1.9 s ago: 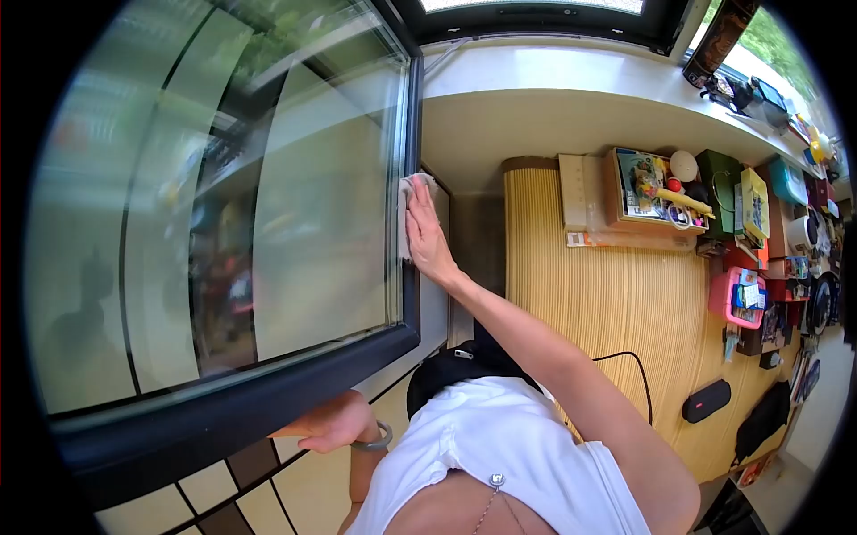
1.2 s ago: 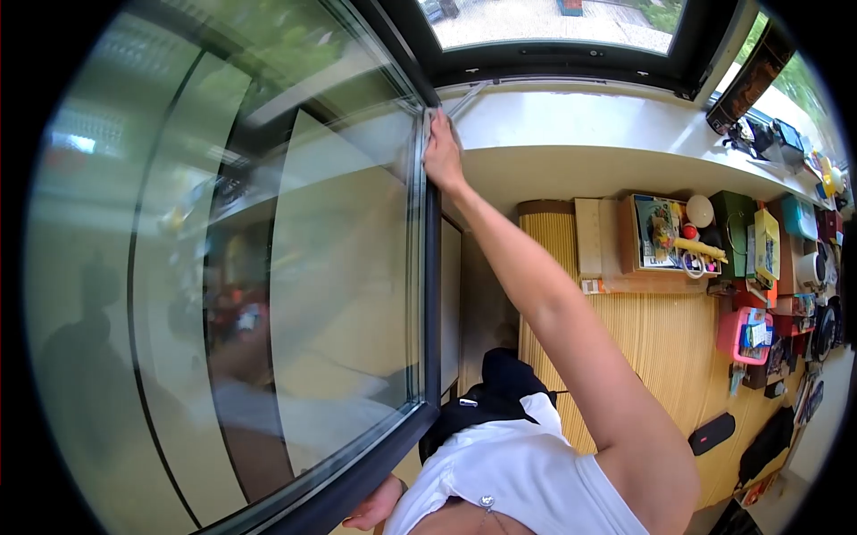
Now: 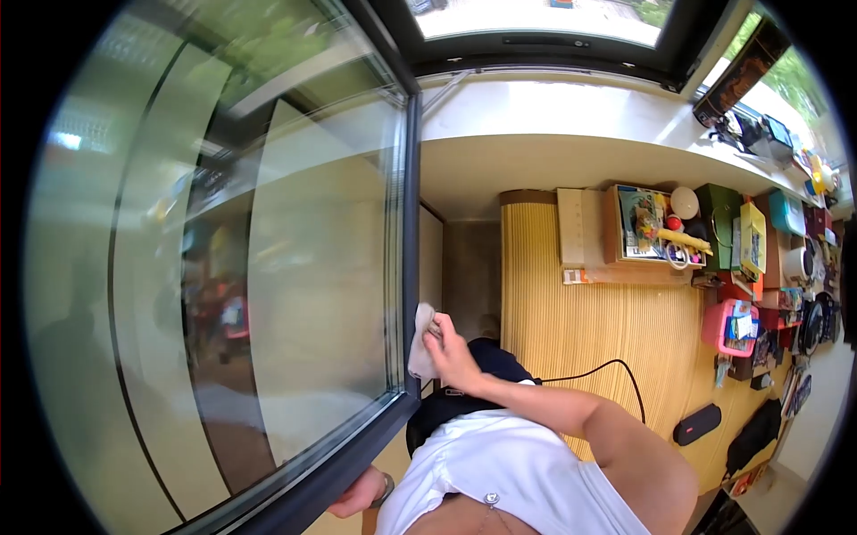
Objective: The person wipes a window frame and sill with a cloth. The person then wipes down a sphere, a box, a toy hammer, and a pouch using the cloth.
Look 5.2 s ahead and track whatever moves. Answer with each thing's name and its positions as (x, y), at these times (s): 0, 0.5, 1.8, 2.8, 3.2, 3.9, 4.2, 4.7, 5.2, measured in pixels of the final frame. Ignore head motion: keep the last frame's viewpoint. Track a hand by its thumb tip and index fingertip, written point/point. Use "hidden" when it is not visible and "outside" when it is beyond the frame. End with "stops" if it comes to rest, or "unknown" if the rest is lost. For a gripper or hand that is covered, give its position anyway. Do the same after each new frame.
grey cleaning cloth: (423, 341) (620, 134) (531, 100) (499, 278) (547, 409) (577, 359) (576, 380) (574, 364) (561, 363)
left hand: (359, 498)/(313, 487) (313, 501)/(289, 479) (336, 477)/(312, 461) (349, 471)/(330, 464) (493, 444)/(477, 430) (569, 376)/(569, 367) (571, 377)/(565, 374) (560, 365)/(565, 351) (540, 368)/(553, 352)
right hand: (432, 330)/(435, 304) (612, 107)/(638, 98) (536, 118)/(526, 101) (532, 270)/(525, 265) (493, 384)/(496, 384) (596, 318)/(593, 334) (655, 280)/(652, 276) (675, 275)/(679, 270) (681, 214)/(705, 205)

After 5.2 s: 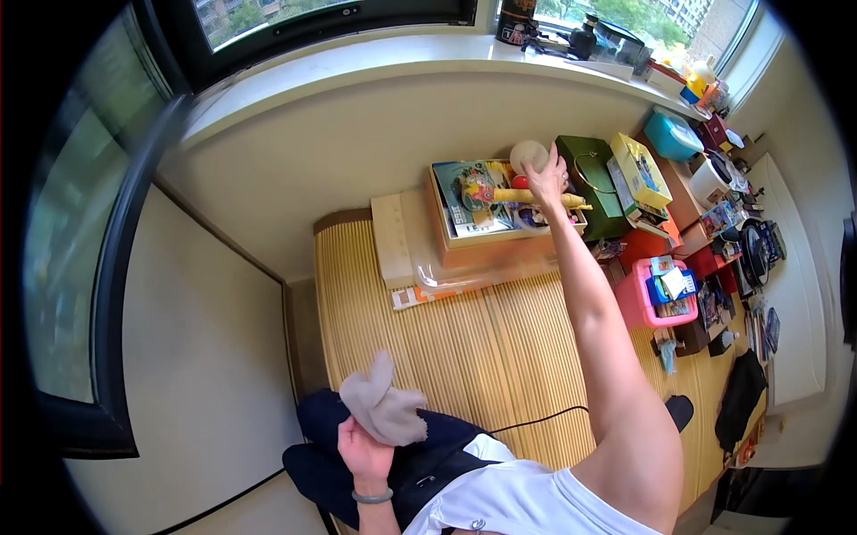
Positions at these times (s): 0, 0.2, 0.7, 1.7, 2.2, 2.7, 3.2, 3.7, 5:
grey cleaning cloth: (383, 405) (384, 411) (392, 379) (365, 422) (354, 412) (348, 415) (349, 430) (336, 416) (366, 410)
white-pink glossy sphere: (529, 158) (526, 156) (410, 353) (392, 404) (394, 414) (392, 431) (382, 410) (378, 414) (398, 412)
left hand: (346, 416)/(365, 391) (355, 421)/(371, 399) (426, 410)/(421, 386) (389, 426)/(376, 413) (377, 422)/(367, 402) (346, 415)/(370, 395) (393, 435)/(366, 419) (357, 439)/(336, 415) (346, 405)/(353, 385)
right hand: (520, 161)/(552, 141) (514, 164)/(536, 137) (436, 335)/(413, 329) (387, 418)/(386, 375) (393, 442)/(373, 394) (405, 448)/(390, 427) (400, 396)/(385, 379) (387, 447)/(381, 385) (401, 456)/(387, 394)

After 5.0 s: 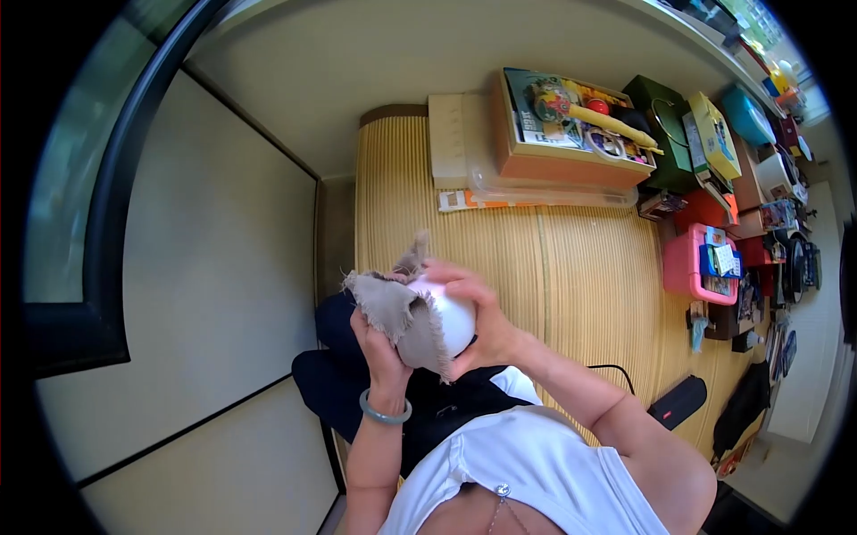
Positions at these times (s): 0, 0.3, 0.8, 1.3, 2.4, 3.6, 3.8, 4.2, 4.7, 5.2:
grey cleaning cloth: (402, 312) (409, 346) (393, 309) (443, 292) (431, 300) (434, 309) (416, 303) (421, 305) (396, 324) (381, 343)
white-pink glossy sphere: (441, 318) (429, 302) (435, 337) (471, 265) (508, 221) (605, 86) stops
small red and white ball: (597, 107) (597, 107) (597, 107) (597, 107) (597, 107) (595, 92) (556, 112) (483, 189) (379, 310) hidden
left hand: (379, 303)/(391, 279) (394, 313)/(390, 267) (364, 299)/(399, 280) (428, 291)/(445, 276) (464, 294)/(449, 257) (393, 308)/(426, 282) (379, 313)/(411, 276) (397, 307)/(390, 285) (354, 329)/(361, 301) (347, 344)/(362, 311)
right hand: (435, 373)/(436, 292) (440, 356)/(436, 277) (441, 365)/(432, 330) (454, 305)/(494, 259) (507, 260)/(541, 188) (600, 107)/(593, 85) (565, 134)/(565, 103) (436, 337)/(418, 287) (426, 322)/(407, 301) (407, 347)/(399, 313)

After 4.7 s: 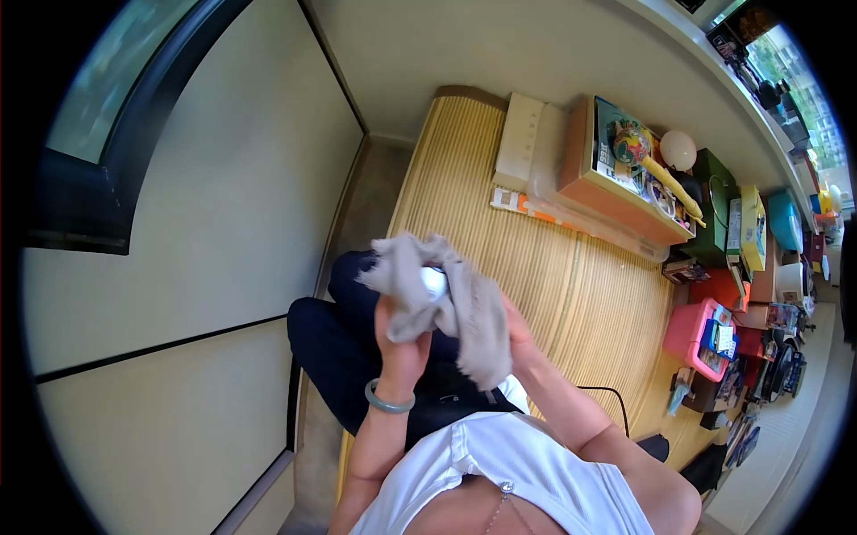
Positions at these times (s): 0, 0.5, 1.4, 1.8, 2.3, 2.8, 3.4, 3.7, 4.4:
grey cleaning cloth: (445, 302) (426, 317) (488, 300) (519, 302) (491, 290) (496, 288) (507, 296) (492, 286) (489, 308)
small red and white ball: (431, 282) hidden hidden (487, 299) (467, 277) (480, 302) (493, 306) hidden hidden
left hand: (399, 294)/(411, 267) (385, 307)/(410, 278) (476, 315)/(446, 294) (487, 316)/(483, 275) (473, 307)/(459, 273) (490, 321)/(476, 276) (494, 327)/(498, 276) (482, 321)/(484, 284) (491, 326)/(476, 282)
right hand: (479, 310)/(461, 283) (458, 329)/(461, 293) (474, 305)/(490, 266) (505, 288)/(493, 263) (520, 288)/(502, 271) (514, 276)/(484, 261) (528, 285)/(497, 277) (508, 300)/(497, 270) (522, 289)/(490, 269)

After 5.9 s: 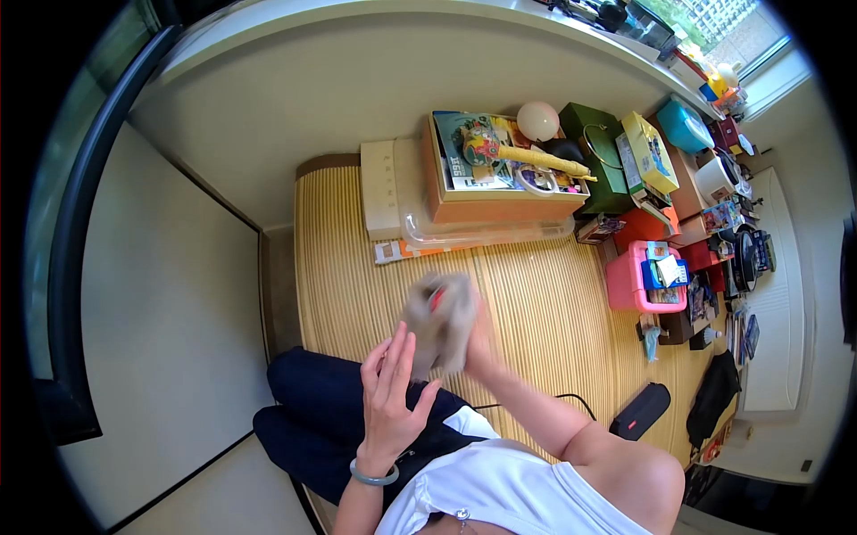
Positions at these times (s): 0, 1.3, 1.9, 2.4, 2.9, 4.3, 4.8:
grey cleaning cloth: (441, 324) (562, 191) (522, 229) (379, 326) (355, 281) (393, 146) (406, 165)
small red and white ball: (438, 300) hidden (566, 182) stops
left hand: (429, 385)/(411, 339) (401, 378)/(401, 359) (416, 366)/(411, 341) (378, 331)/(378, 327) (362, 285)/(357, 282) (406, 161)/(409, 159) (422, 206)/(416, 188)
right hand: (468, 295)/(449, 283) (580, 184)/(591, 180) (551, 208)/(531, 206) (440, 265)/(433, 264) (497, 231)/(488, 240) (489, 243)/(505, 236) (489, 240)/(504, 235)

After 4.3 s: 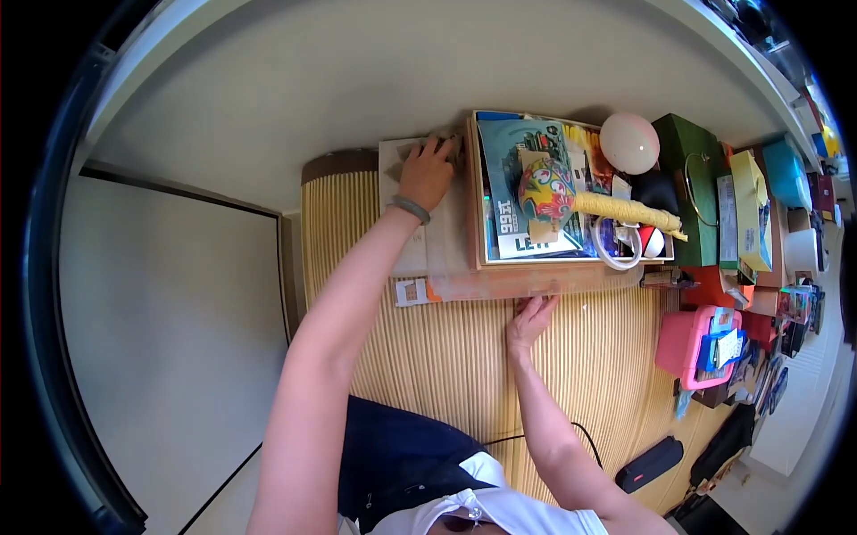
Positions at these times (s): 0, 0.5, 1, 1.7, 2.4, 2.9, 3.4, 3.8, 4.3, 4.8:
grey cleaning cloth: (418, 158) (430, 210) (430, 210) (439, 290) (428, 155) (442, 277) (642, 279) (539, 275) (420, 315) (390, 317)
small clear plastic piece: hidden hidden (479, 241) (419, 337) (370, 414) (367, 440) (354, 442) (357, 442) (344, 444) (340, 440)
left hand: (437, 177)/(442, 172) (453, 260)/(447, 235) (477, 251)/(471, 226) (425, 308)/(416, 302) (368, 417)/(357, 386) (364, 441)/(358, 417) (349, 442)/(345, 420) (351, 443)/(347, 420) (338, 445)/(333, 423) (330, 443)/(325, 419)
right hand: (537, 295)/(558, 284) (538, 295)/(558, 284) (536, 296)/(557, 284) (537, 297)/(558, 285) (429, 195)/(431, 158) (447, 278)/(450, 281) (629, 294)/(635, 286) (536, 293)/(535, 288) (454, 303)/(442, 297) (402, 326)/(405, 302)

